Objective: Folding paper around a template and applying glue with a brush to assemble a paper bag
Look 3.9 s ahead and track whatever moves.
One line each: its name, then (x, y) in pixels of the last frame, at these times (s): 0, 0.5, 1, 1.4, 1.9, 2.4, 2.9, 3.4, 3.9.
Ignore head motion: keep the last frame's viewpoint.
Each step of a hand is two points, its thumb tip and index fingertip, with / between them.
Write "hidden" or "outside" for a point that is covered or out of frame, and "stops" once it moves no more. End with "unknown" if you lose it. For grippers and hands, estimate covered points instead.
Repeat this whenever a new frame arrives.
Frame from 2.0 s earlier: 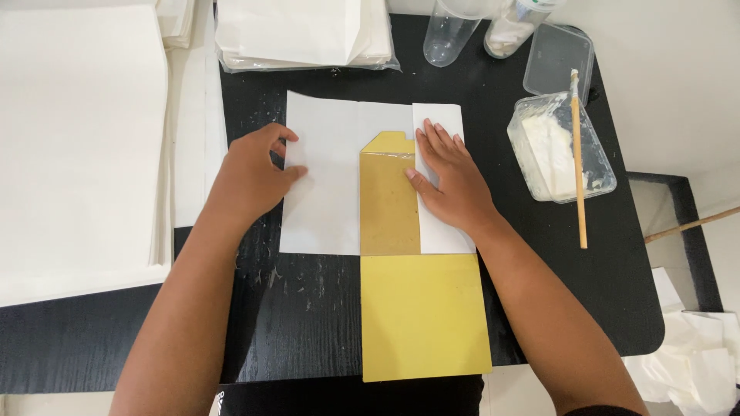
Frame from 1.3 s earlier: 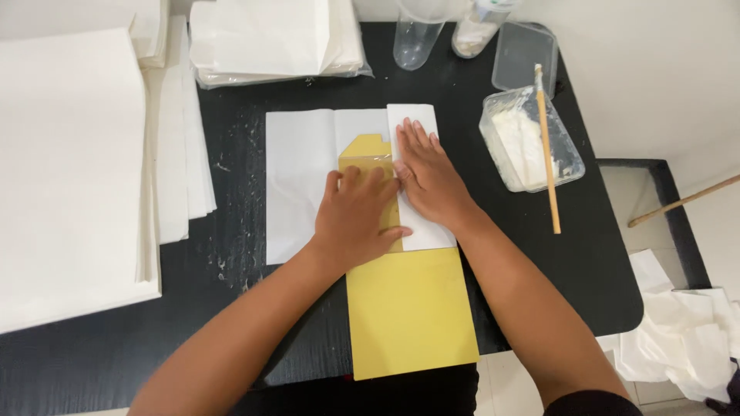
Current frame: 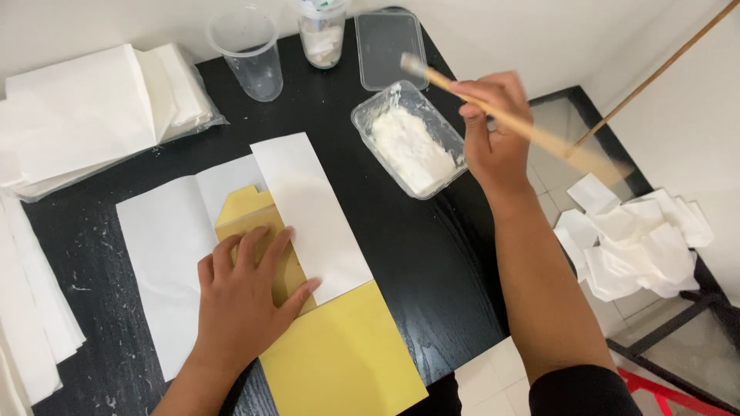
long wooden glue brush: (515, 122) (502, 79) (509, 81) (521, 82) (529, 78) (543, 79) (516, 88) (537, 77) (555, 74)
right hand: (472, 102)/(454, 89) (450, 101)/(449, 104) (446, 101)/(444, 103) (455, 96)/(453, 96) (461, 90)/(466, 93) (472, 83)/(475, 89) (455, 99)/(456, 93) (471, 96)/(470, 91) (499, 76)/(503, 79)

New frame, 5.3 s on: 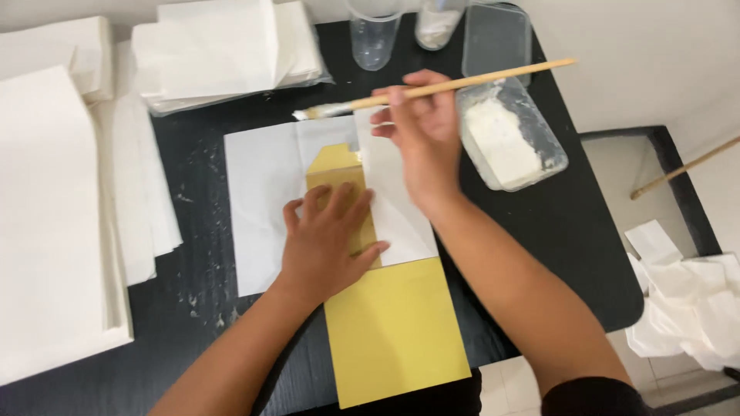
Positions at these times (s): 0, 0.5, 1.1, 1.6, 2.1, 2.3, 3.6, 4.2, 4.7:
long wooden glue brush: (436, 88) (390, 106) (369, 105) (332, 178) (327, 194) (325, 193) (322, 172) (304, 180) (294, 192)
left hand: (386, 247)/(368, 196) (359, 238)/(354, 202) (245, 185)/(248, 174) (250, 192)/(242, 174) stops
right hand: (396, 97)/(409, 87) (363, 105)/(372, 97) (320, 130)/(336, 113) (270, 227)/(278, 213) (263, 237)/(268, 228) (267, 244)/(273, 234) (263, 221)/(272, 208) (259, 241)/(266, 228) (256, 251)/(261, 238)

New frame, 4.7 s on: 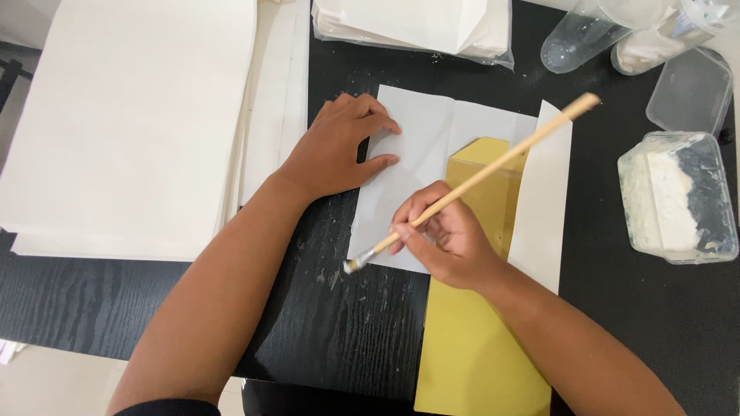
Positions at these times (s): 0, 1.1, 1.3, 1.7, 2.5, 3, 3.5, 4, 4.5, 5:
long wooden glue brush: (471, 183) (518, 193) (518, 208) (513, 213) (513, 207) (508, 220) (509, 221) (506, 219) (610, 155) (636, 147)
left hand: (393, 158)/(394, 135) (385, 131)/(391, 140) (386, 133)/(390, 139) (385, 137)/(390, 136) (385, 141)/(390, 135) (386, 141)/(391, 134) (385, 142)/(390, 135) (385, 141)/(389, 135) (396, 155)/(397, 138) (486, 271)/(481, 209)
right hand: (401, 227)/(413, 216) (428, 196)/(442, 188) (428, 195)/(445, 192) (418, 207)/(433, 195) (425, 197)/(435, 187) (412, 223)/(419, 211) (413, 220)/(416, 210) (413, 224)/(411, 213) (553, 134)/(564, 121) (541, 137)/(555, 138)

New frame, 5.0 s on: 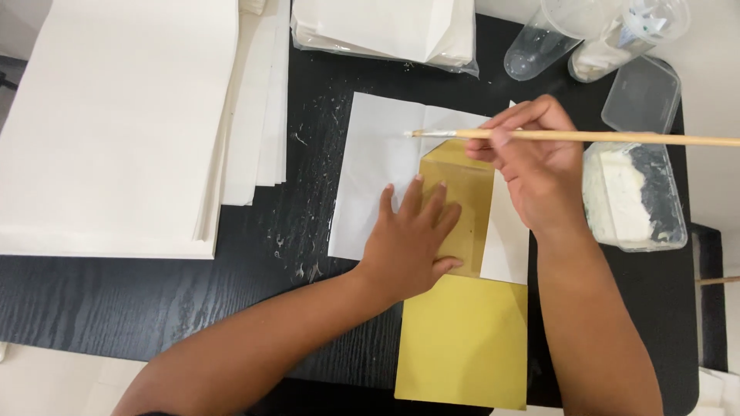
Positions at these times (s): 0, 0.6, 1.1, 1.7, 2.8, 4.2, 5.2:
long wooden glue brush: (575, 136) (475, 102) (469, 127) (482, 134) (488, 123) (476, 123) (469, 139)
left hand: (460, 262)/(453, 203) (458, 261)/(458, 204) (457, 262)/(452, 211) (458, 261)/(452, 210) (461, 264)/(444, 194) (460, 260)/(443, 191) (458, 263)/(443, 201)
right hand: (495, 130)/(508, 131) (384, 159)/(386, 147) (385, 167)/(389, 164) (391, 165)/(395, 165) (397, 144)/(403, 140) (395, 136)/(396, 139) (382, 152)/(379, 152)

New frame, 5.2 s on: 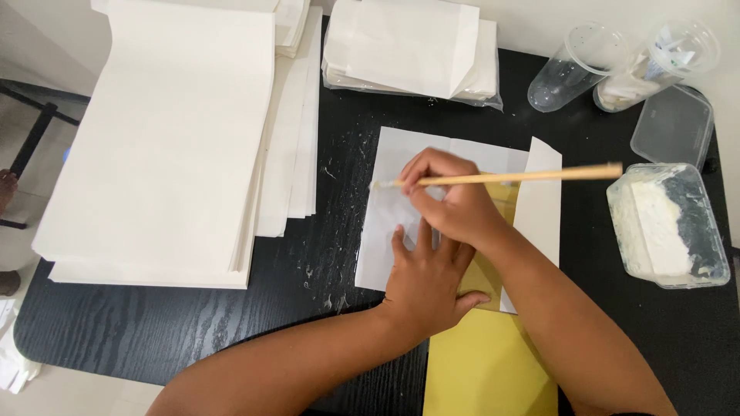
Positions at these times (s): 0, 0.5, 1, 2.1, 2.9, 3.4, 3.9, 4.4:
long wooden glue brush: (497, 178) (503, 125) (513, 146) (503, 164) (506, 167) (525, 166) (504, 69) (502, 74)
right hand: (410, 188)/(407, 189) (420, 147)/(424, 155) (424, 148)/(432, 146) (422, 176)/(430, 170) (422, 193)/(433, 185) (418, 186)/(429, 172) (426, 125)/(438, 111) (419, 118)/(432, 123)

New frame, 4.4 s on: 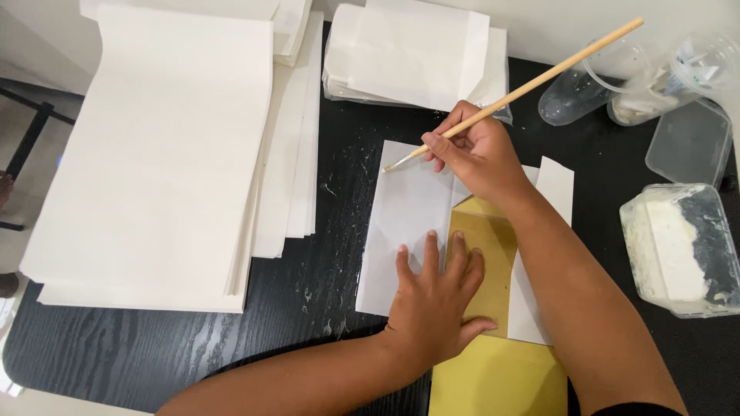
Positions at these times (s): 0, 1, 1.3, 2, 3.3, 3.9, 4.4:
long wooden glue brush: (513, 95) (520, 132) (517, 144) (526, 126) outside outside outside
right hand: (424, 139)/(438, 144) (425, 156)/(437, 152) (433, 154)/(439, 158) (434, 143)/(441, 148) outside outside outside

